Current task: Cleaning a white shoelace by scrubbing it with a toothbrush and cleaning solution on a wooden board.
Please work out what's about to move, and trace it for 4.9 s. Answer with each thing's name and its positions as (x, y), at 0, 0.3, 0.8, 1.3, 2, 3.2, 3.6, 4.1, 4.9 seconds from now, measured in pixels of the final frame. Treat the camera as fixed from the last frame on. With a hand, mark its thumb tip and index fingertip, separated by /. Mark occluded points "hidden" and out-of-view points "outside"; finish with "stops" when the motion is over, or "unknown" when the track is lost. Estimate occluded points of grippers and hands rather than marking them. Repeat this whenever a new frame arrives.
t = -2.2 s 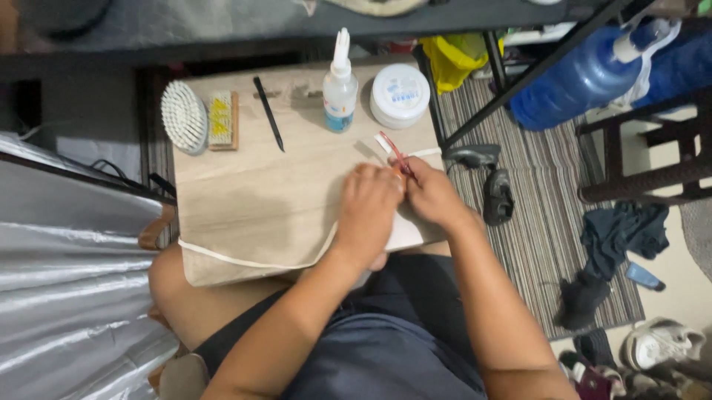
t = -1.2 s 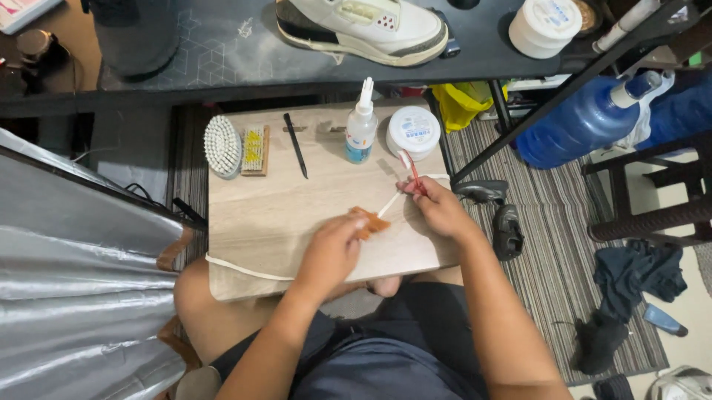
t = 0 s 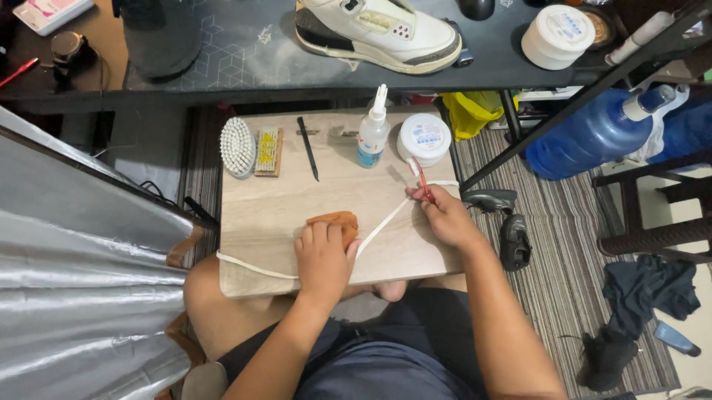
orange cloth: (335, 223) (321, 220) (377, 216) (379, 216) (372, 220) (383, 212) (372, 218) (357, 232) (318, 226)
red toothbrush: (424, 184) (422, 186) (423, 186) (428, 183) (410, 201) (413, 200) stops
left hand: (361, 242)/(339, 231) (331, 224)/(318, 223) (394, 229)/(395, 222) (393, 238)/(397, 229) (390, 238)/(388, 239) (388, 228)/(396, 220) (389, 241)/(391, 240) (376, 256)/(375, 256) (309, 249)/(319, 233)
right hand: (422, 203)/(410, 198) (418, 204)/(408, 197) (420, 205)/(410, 197) (424, 203)/(414, 196) (413, 219)/(405, 215) stops

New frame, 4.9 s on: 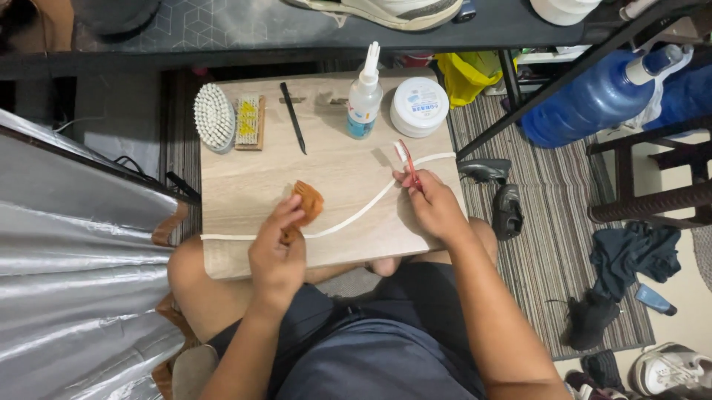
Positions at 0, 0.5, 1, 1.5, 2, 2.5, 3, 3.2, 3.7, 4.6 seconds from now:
orange cloth: (305, 204) (306, 226) (302, 209) (365, 183) (341, 204) (304, 229) (363, 189) (360, 190) (315, 217) (201, 254)
white shoelace: (342, 226) (335, 211) (333, 209) (324, 215) (334, 213) (332, 220) (322, 223) (323, 222) (340, 213) (329, 211)
left hand: (296, 230)/(306, 212) (314, 239)/(319, 234) (291, 231)/(301, 208) (378, 200)/(384, 198) (353, 226)/(358, 218) (306, 247)/(316, 235) (373, 201)/(386, 191) (376, 207)/(383, 196) (333, 240)/(336, 224) (189, 272)/(196, 257)

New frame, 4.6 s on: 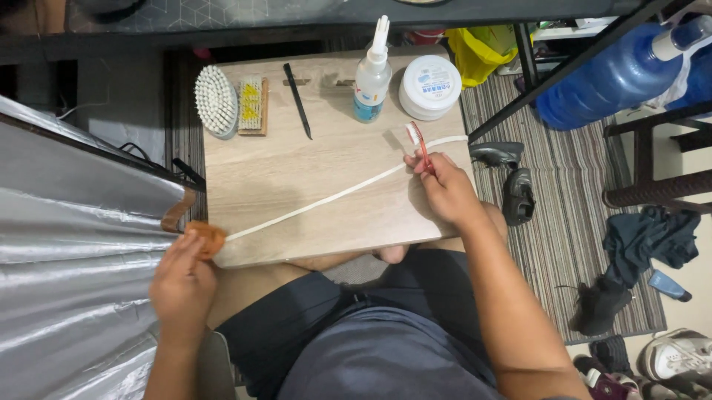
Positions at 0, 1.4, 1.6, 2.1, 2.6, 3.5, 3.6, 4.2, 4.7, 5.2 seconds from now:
orange cloth: (206, 238) (364, 173) (369, 171) (360, 178) (352, 189) (367, 179) (369, 183) (335, 197) stops
red toothbrush: (425, 153) (425, 153) (425, 152) (425, 152) (414, 154) (441, 161) (445, 161) (439, 187) (429, 181) (423, 158)
white shoelace: (337, 196) (336, 194) (337, 193) (335, 195) (336, 201) (338, 200) (338, 201) (351, 196) stops
left hand: (194, 256)/(201, 241) (367, 189)/(379, 175) (375, 187)/(386, 174) (359, 201)/(375, 187) (353, 215)/(365, 192) (372, 210)/(374, 179) (381, 202)/(378, 172) (355, 221)/(353, 192) (354, 223)/(345, 188) (356, 225)/(349, 198)
right hand: (428, 178)/(418, 177) (420, 174)/(410, 172) (420, 173)/(411, 172) (420, 174)/(411, 173) (414, 174)/(404, 171) (429, 179)/(421, 177) (432, 183)/(424, 182) (434, 207)/(436, 192) (433, 198)/(434, 177) (427, 173)/(431, 161)

